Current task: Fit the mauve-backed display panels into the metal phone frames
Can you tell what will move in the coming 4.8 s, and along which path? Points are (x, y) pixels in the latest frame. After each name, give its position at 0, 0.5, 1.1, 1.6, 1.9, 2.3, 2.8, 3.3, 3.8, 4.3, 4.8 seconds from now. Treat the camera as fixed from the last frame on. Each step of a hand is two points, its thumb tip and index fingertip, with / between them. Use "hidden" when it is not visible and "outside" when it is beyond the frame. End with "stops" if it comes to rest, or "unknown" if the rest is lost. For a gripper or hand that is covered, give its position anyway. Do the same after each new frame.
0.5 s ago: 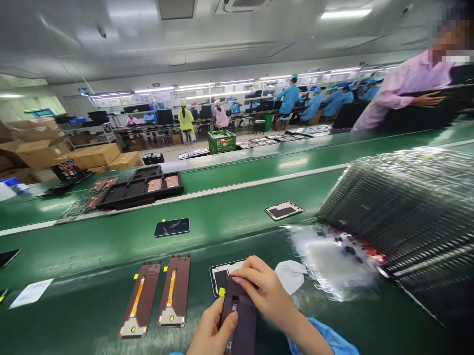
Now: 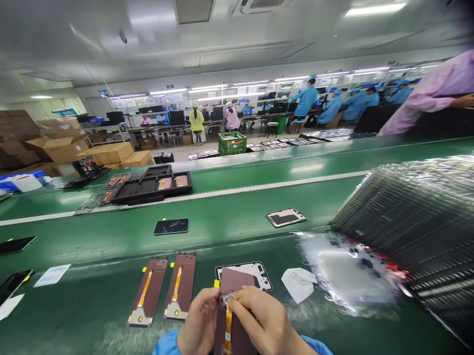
mauve-backed display panel: (233, 311) (218, 278) (214, 268) (273, 266) (288, 259) (293, 262) (290, 273) (253, 296) (244, 316) stops
metal phone frame: (286, 217) (286, 217) (286, 217) (286, 217) (253, 218) (235, 216) (229, 284) (226, 296) (213, 284) stops
clear protective film: (231, 298) (299, 276) (348, 261) hidden hidden hidden hidden hidden hidden hidden hidden
left hand: (223, 288)/(236, 300) (212, 254)/(216, 260) (207, 250)/(208, 247) (262, 233)/(266, 249) (244, 230)/(234, 211) (228, 215)/(218, 204) (201, 288)/(206, 256) (204, 315)/(212, 268) (224, 333)/(223, 270) (226, 334)/(225, 270) (231, 332)/(226, 271)

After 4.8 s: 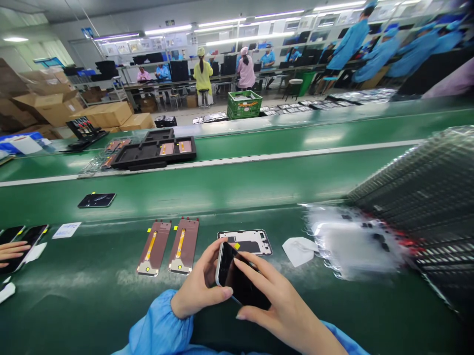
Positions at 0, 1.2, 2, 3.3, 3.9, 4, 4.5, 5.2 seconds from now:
mauve-backed display panel: (243, 279) (238, 282) (227, 254) (229, 250) (181, 197) (135, 197) stops
mauve-backed display panel: (153, 248) (153, 248) (153, 248) (153, 248) (153, 248) (153, 248) (152, 245) (153, 224)
metal phone frame: (221, 270) (229, 271) (230, 257) (231, 253) hidden hidden hidden hidden
left hand: (232, 294)/(229, 240) (227, 307)/(227, 243) (192, 228)/(213, 224) (211, 227)/(215, 231) (174, 186)/(166, 183) (168, 194)/(162, 191) (167, 240)/(149, 232) (165, 218)/(145, 207)
right hand: (238, 313)/(237, 261) (238, 319)/(237, 265) (257, 275)/(240, 275) (246, 264)/(233, 265) (258, 249)/(255, 240) (258, 252)/(255, 242) (250, 261)/(247, 252) (247, 258)/(245, 249)

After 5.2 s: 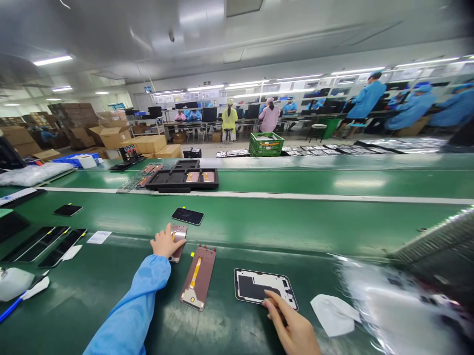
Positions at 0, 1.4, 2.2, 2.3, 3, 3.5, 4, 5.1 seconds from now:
mauve-backed display panel: (176, 243) (264, 311) (274, 332) (276, 333) (264, 286) (265, 281) (290, 280) (301, 296)
metal phone frame: (264, 288) (264, 288) (264, 288) (264, 288) (264, 288) (264, 288) (264, 288) (242, 300)
clear protective film: hidden hidden (256, 308) (255, 308) (275, 327) (433, 312) hidden hidden
left hand: (184, 240)/(168, 225) (253, 293)/(247, 293) (259, 307)/(265, 304) (252, 296)/(262, 303) (247, 255)/(248, 265) (234, 251)/(235, 250) (248, 248)/(251, 248) (232, 288)/(225, 250)
right hand: (269, 306)/(267, 293) (271, 317)/(265, 318) (269, 329)/(257, 314) (268, 326)/(255, 312) outside outside (373, 287)/(349, 290) (308, 322)/(290, 279)

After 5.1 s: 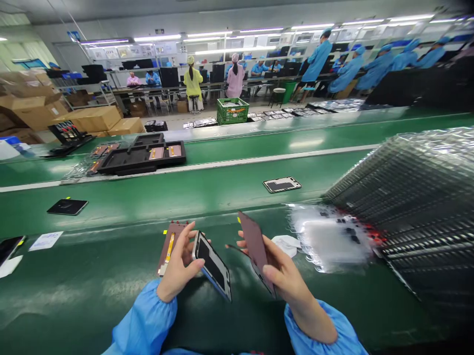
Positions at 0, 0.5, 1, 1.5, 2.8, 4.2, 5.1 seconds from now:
mauve-backed display panel: (256, 252) (219, 261) hidden hidden hidden (216, 231) (149, 206)
metal phone frame: (212, 265) (215, 280) (204, 266) (205, 267) (201, 269) (222, 239) hidden
left hand: (201, 258)/(194, 226) (189, 277)/(199, 235) (204, 291)/(206, 238) (205, 292)/(208, 239) (202, 287)/(208, 239) (218, 273)/(212, 292) (143, 203)/(130, 202)
right hand: (264, 266)/(250, 236) (241, 288)/(232, 253) (228, 303)/(221, 264) (228, 307)/(221, 266) (226, 306)/(222, 265) (248, 260)/(228, 260) (226, 259)/(223, 254)

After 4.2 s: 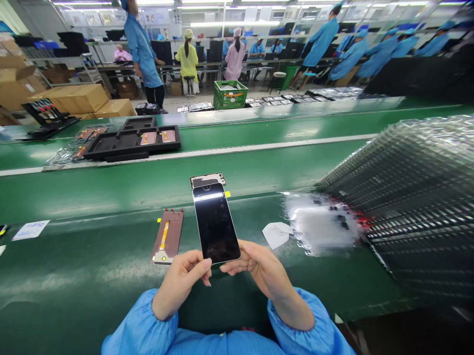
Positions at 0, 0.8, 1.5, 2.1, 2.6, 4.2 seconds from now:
mauve-backed display panel: hidden (140, 195) (99, 200) stops
mauve-backed display panel: (168, 236) (168, 236) (180, 246) (198, 259) (197, 264) (197, 243)
left hand: (212, 260)/(206, 277) (134, 191)/(119, 191) (176, 250)/(174, 237) (194, 244)/(199, 243) (200, 246)/(201, 247) (185, 219)/(190, 221)
right hand: (243, 247)/(222, 248) (220, 246)/(216, 241) (186, 238)/(185, 237) (207, 228)/(204, 226) (211, 250)/(208, 255) (351, 236)/(346, 237)

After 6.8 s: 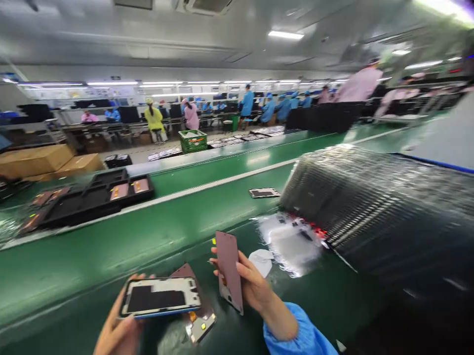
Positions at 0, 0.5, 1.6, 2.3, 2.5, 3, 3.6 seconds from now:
mauve-backed display panel: (229, 271) (201, 303) (197, 337) (199, 338) (200, 339) (197, 339) (185, 314)
metal phone frame: (161, 297) (174, 351) (163, 348) (164, 348) (165, 348) (162, 345) (176, 321)
left hand: (128, 309)/(132, 282) outside/(159, 296) outside/(174, 300) outside/(177, 298) outside/(179, 299) outside/(177, 296) (146, 298)/(172, 279)
right hand: (235, 266)/(223, 249) (210, 339)/(198, 296) outside/(188, 323) outside/(189, 323) outside/(189, 325) outside/(188, 322) (213, 321)/(202, 329)

